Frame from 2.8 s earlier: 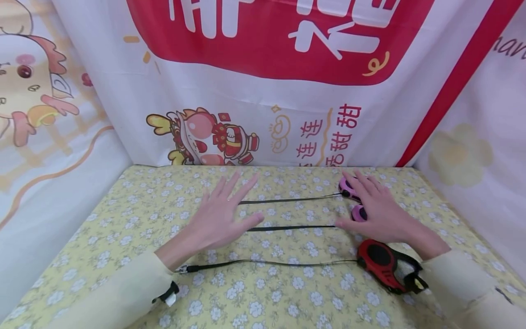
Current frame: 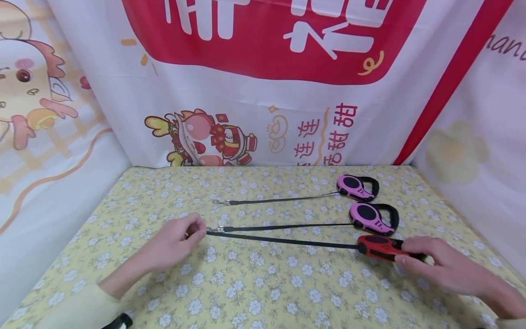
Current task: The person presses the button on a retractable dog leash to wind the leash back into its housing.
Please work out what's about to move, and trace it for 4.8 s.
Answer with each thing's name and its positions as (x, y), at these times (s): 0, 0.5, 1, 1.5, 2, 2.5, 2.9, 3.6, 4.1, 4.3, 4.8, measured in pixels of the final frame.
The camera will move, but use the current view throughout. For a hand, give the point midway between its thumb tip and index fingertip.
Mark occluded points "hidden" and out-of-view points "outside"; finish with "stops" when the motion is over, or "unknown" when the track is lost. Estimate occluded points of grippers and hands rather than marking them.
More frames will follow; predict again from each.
red retractable dog leash: (380, 248) (381, 206) (379, 182) (383, 176) (383, 177) (382, 177) (382, 177) (381, 176) (378, 175) stops
left hand: (203, 234) (204, 203) (207, 172) (209, 175) (208, 175) (208, 174) (209, 173) (213, 175) (215, 177) stops
right hand: (395, 261) (391, 224) (382, 195) (386, 194) (386, 197) (386, 194) (386, 194) (385, 194) (383, 192) stops

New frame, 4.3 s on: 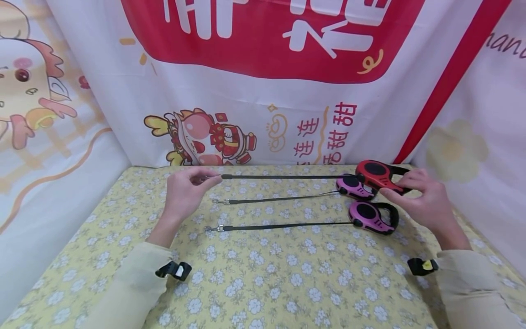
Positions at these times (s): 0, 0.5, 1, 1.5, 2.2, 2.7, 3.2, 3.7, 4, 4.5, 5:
red retractable dog leash: (376, 174) (375, 174) (373, 175) (370, 176) (367, 176) (366, 177) (365, 177) (362, 178) (361, 178) stops
left hand: (216, 176) (218, 177) (219, 178) (221, 178) (222, 178) (222, 177) (222, 177) (224, 178) (224, 179) stops
right hand: (381, 191) (379, 191) (377, 191) (375, 192) (371, 190) (371, 191) (370, 191) (368, 191) (367, 192) (367, 192) (364, 194)

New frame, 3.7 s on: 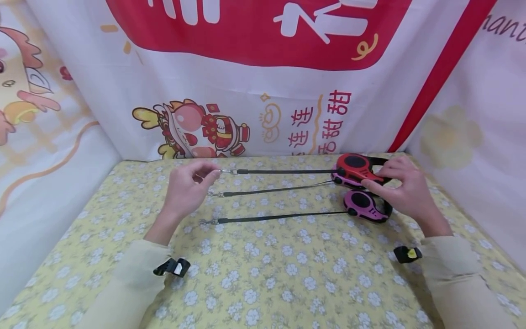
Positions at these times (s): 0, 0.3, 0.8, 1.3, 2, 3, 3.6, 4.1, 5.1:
red retractable dog leash: (357, 167) (355, 167) (355, 167) (351, 168) (348, 170) (344, 170) (340, 171) (337, 172) (329, 175)
left hand: (217, 170) (217, 171) (220, 172) (221, 173) (223, 175) (226, 176) (226, 177) (229, 178) (236, 182)
right hand: (363, 180) (362, 180) (361, 181) (358, 183) (356, 184) (352, 185) (347, 187) (347, 189) (338, 190)

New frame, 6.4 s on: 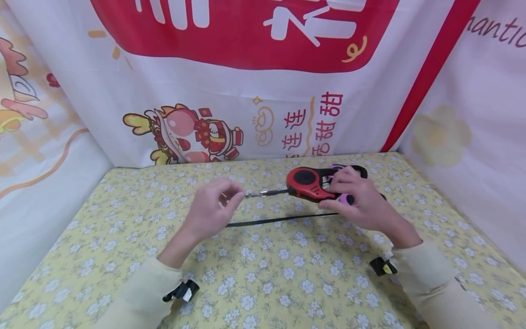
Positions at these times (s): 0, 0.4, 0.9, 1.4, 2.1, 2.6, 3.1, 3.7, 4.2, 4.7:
red retractable dog leash: (307, 183) (303, 185) (302, 185) (312, 182) (353, 222) (357, 238) stops
left hand: (240, 195) (245, 198) (247, 200) (253, 204) (298, 235) (311, 253) (299, 246) (245, 222) (222, 222) (219, 232)
right hand: (318, 203) (313, 204) (313, 205) (325, 203) (366, 243) (371, 259) (372, 251) (373, 207) (370, 214) (369, 213)

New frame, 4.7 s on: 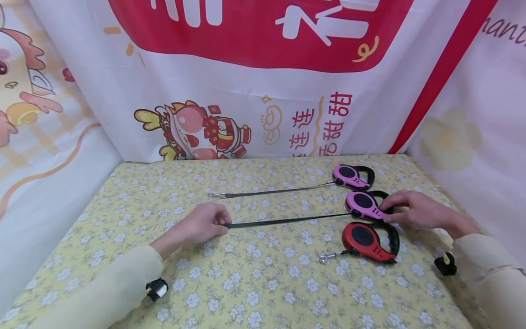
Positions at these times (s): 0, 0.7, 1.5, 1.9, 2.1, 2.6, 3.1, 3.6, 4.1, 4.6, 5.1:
pink retractable dog leash: (365, 205) (366, 200) (363, 199) (362, 198) (363, 197) (361, 183) (370, 162) (379, 157) (374, 159) (380, 156) (372, 153)
left hand: (225, 228) (224, 212) (209, 197) (208, 193) (206, 192) (200, 183) (197, 167) (196, 164) stops
right hand: (376, 214) (374, 213) (372, 209) (366, 210) (366, 205) (366, 201) (373, 177) (390, 171) (387, 172) (389, 168) (382, 172)

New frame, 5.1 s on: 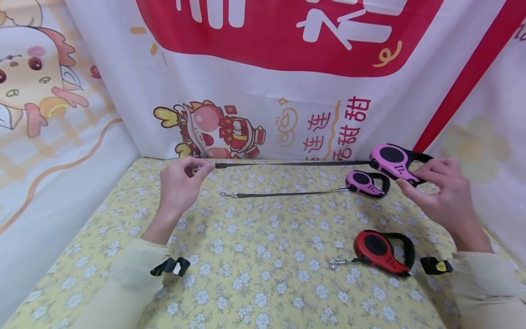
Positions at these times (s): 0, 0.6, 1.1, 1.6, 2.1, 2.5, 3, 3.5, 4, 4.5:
pink retractable dog leash: (394, 162) (390, 163) (388, 165) (384, 166) (380, 167) (380, 168) (377, 169) (374, 170) stops
left hand: (208, 165) (211, 166) (214, 168) (217, 170) (217, 170) (218, 171) (218, 172) (219, 174) stops
right hand: (399, 180) (392, 183) (393, 185) (387, 186) (387, 189) (386, 189) (384, 190) (382, 191) stops

